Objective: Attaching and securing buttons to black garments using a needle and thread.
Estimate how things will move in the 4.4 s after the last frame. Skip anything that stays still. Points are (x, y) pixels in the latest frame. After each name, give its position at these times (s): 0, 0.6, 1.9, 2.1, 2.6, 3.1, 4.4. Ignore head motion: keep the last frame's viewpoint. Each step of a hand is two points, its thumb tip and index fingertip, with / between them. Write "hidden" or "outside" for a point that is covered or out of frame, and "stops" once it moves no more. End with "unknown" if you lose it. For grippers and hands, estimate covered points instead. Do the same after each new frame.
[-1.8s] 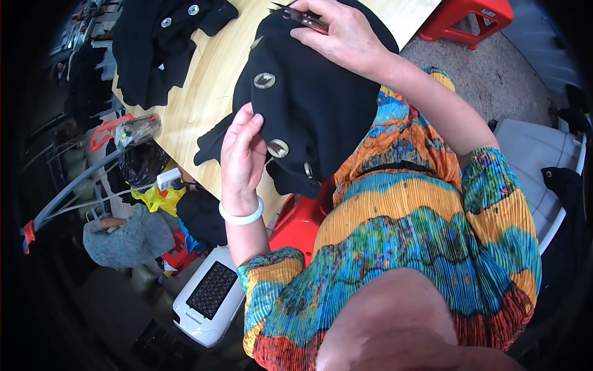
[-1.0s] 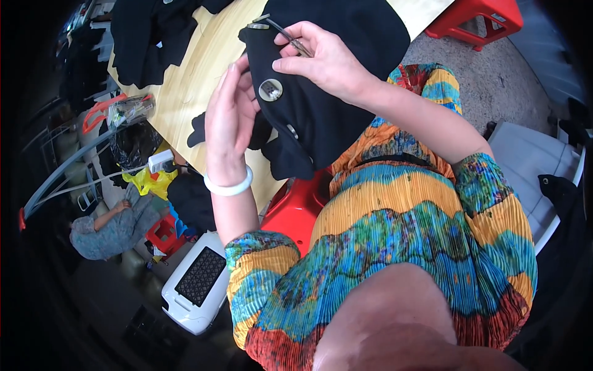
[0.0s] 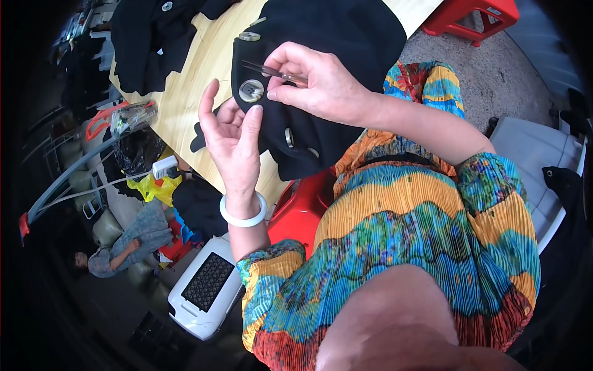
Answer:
metal thread snips: (276, 73) (272, 58) (294, 111) (278, 131) (273, 114) (264, 117) (276, 81)
left hand: (256, 108)/(223, 82) (269, 98)/(257, 79) (265, 100)/(288, 107) (264, 96)/(278, 97) (243, 113)/(251, 113) (249, 123)/(258, 125) (227, 126)/(231, 123)
right hand: (275, 92)/(269, 73) (270, 83)/(264, 62) (291, 111)/(283, 91) (286, 119)/(272, 110) (288, 115)/(283, 123) (274, 121)/(279, 129) (276, 105)/(256, 77)

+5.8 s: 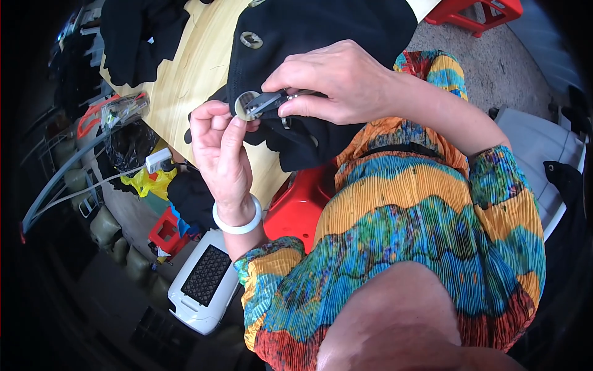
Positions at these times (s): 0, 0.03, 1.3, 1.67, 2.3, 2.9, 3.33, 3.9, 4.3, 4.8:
black buttoned knit cardigan: (313, 74) (313, 74) (315, 70) (311, 80) (308, 72) (315, 70) (321, 68) (316, 77) (309, 76) (326, 61)
metal thread snips: (271, 101) (271, 101) (273, 80) (276, 35) (265, 60) (284, 71) (291, 61) (277, 46) (276, 8) outside
left hand: (236, 118)/(221, 105) (237, 118)/(221, 105) (227, 96)/(244, 80) (217, 86)/(238, 68) (295, 121)/(269, 115) (226, 103)/(244, 75) (233, 106)/(249, 68) (217, 80)/(236, 64) (277, 123)/(270, 104) (269, 89)/(273, 56)
right hand: (290, 111)/(278, 89) (289, 112)/(278, 90) (265, 104)/(246, 66) (263, 64)/(257, 46) (261, 93)/(253, 63) (275, 100)/(257, 58) (276, 85)/(261, 57) (272, 83)/(264, 49) (254, 40)/(250, 13) outside

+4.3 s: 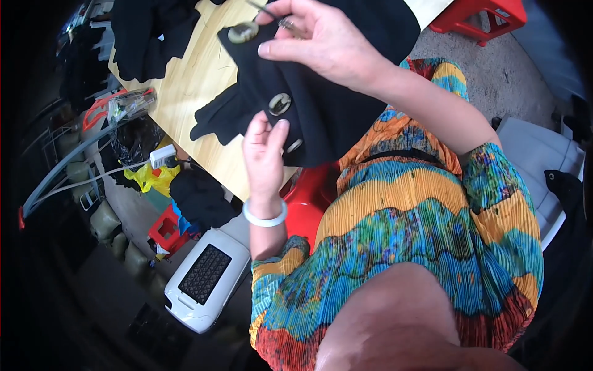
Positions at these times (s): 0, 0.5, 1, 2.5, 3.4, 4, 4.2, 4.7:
black buttoned knit cardigan: (310, 83) (326, 69) (325, 67) (332, 59) (338, 50) (339, 57) (331, 63) (322, 65)
metal thread snips: (280, 20) outside (348, 14) (346, 21) (321, 55) (332, 45) (335, 5) outside
left hand: (280, 127)/(274, 108) (273, 95)/(277, 64) (279, 86)/(275, 52) (279, 51)/(285, 62) (298, 55)/(309, 59) (226, 54)/(242, 56) (210, 62)/(220, 61) (276, 84)/(274, 62)
right hand: (260, 50)/(257, 23) (317, 6)/outside (316, 35)/outside (352, 42)/(348, 27) (337, 63)/(327, 79) (316, 59)/(320, 22) (325, 30)/(319, 9) outside

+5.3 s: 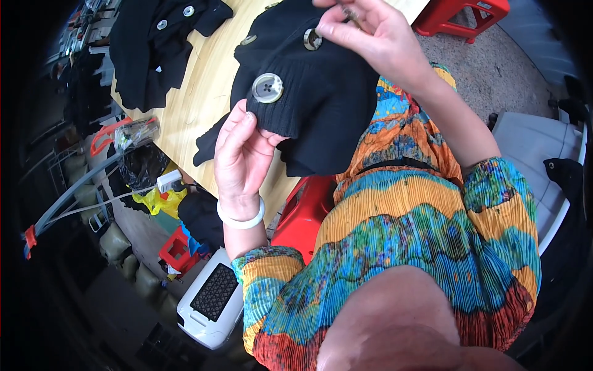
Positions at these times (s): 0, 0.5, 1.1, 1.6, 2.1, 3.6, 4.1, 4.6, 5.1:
black buttoned knit cardigan: (310, 93) (316, 96) (310, 89) (315, 90) (309, 98) (306, 86) (314, 82) (317, 75) (226, 5)
metal thread snips: (352, 17) (336, 60) (319, 81) (304, 66) (299, 73) (300, 32) (400, 46) (346, 5) outside
left hand: (246, 114)/(259, 92) (255, 107)/(265, 90) (253, 98)/(268, 80) (265, 107)/(257, 84) (255, 112)/(255, 94) (381, 157)/(385, 143) (246, 64)/(234, 60) (277, 38)/(270, 28) (128, 50)/(112, 28)
right hand: (326, 27)/(321, 9) (319, 83)/(309, 51) (309, 103)/(290, 67) (300, 89)/(283, 56) (299, 97)/(277, 64) (289, 51)/(293, 28) (397, 60)/(394, 48) (337, 21)/(338, 1) unknown

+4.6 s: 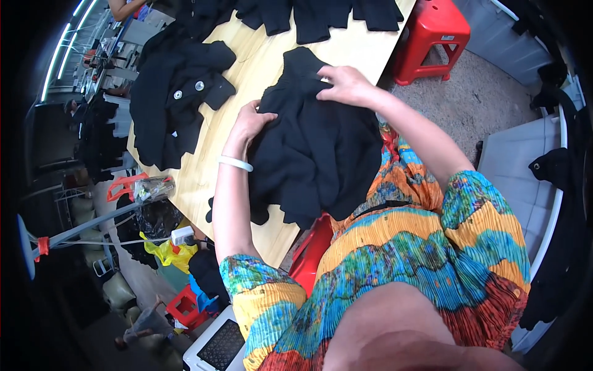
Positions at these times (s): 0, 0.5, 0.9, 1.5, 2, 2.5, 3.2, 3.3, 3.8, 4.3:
black buttoned knit cardigan: (310, 144) (247, 101) (245, 112) (191, 107) outside hidden hidden hidden hidden hidden
metal thread snips: (326, 80) (309, 64) (281, 41) outside outside (520, 87) (560, 262) (558, 271) (549, 306) hidden
black buttoned knit cardigan: hidden hidden hidden hidden hidden hidden (570, 230) (570, 230) (568, 245) (538, 119)
left hand: (275, 114)/(268, 104) (173, 121)/(155, 98) (176, 123)/(163, 102) (345, 163)/(345, 162) outside (371, 35)/(365, 17) (460, 126)/(467, 114) (459, 127)/(465, 115) (477, 144)/(480, 135) (476, 96)/(488, 102)
right hand: (321, 95)/(319, 77) (245, 57)/(247, 20) (251, 103)/(246, 35) (197, 95)/(184, 84) unknown

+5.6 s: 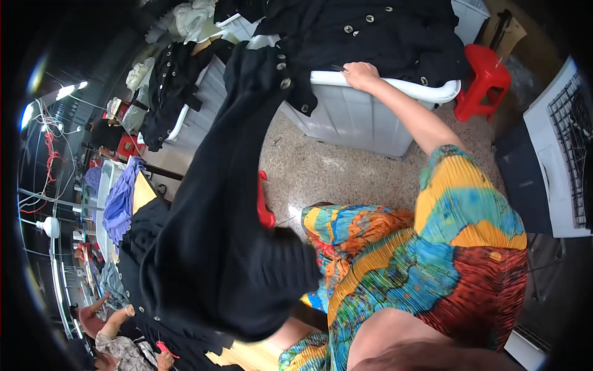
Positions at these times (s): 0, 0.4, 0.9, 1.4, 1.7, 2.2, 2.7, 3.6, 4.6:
metal thread snips: (339, 69) (345, 70) (339, 77) (332, 86) (305, 148) (257, 267) hidden hidden (239, 294)
black buttoned knit cardigan: (222, 223) (255, 300) (265, 340) outside outside outside (269, 370) outside (313, 344)
left hand: (243, 271)/(217, 261) (218, 287)/(196, 278) (217, 302)/(201, 291) outside/(240, 368) outside outside outside outside outside
right hand: (343, 70)/(348, 73) (344, 71)/(350, 71) (347, 82)/(355, 82) (333, 89)/(335, 83) (290, 169)/(285, 166) (271, 272)/(265, 278) (162, 364)/(168, 363) outside (243, 309)/(227, 301)

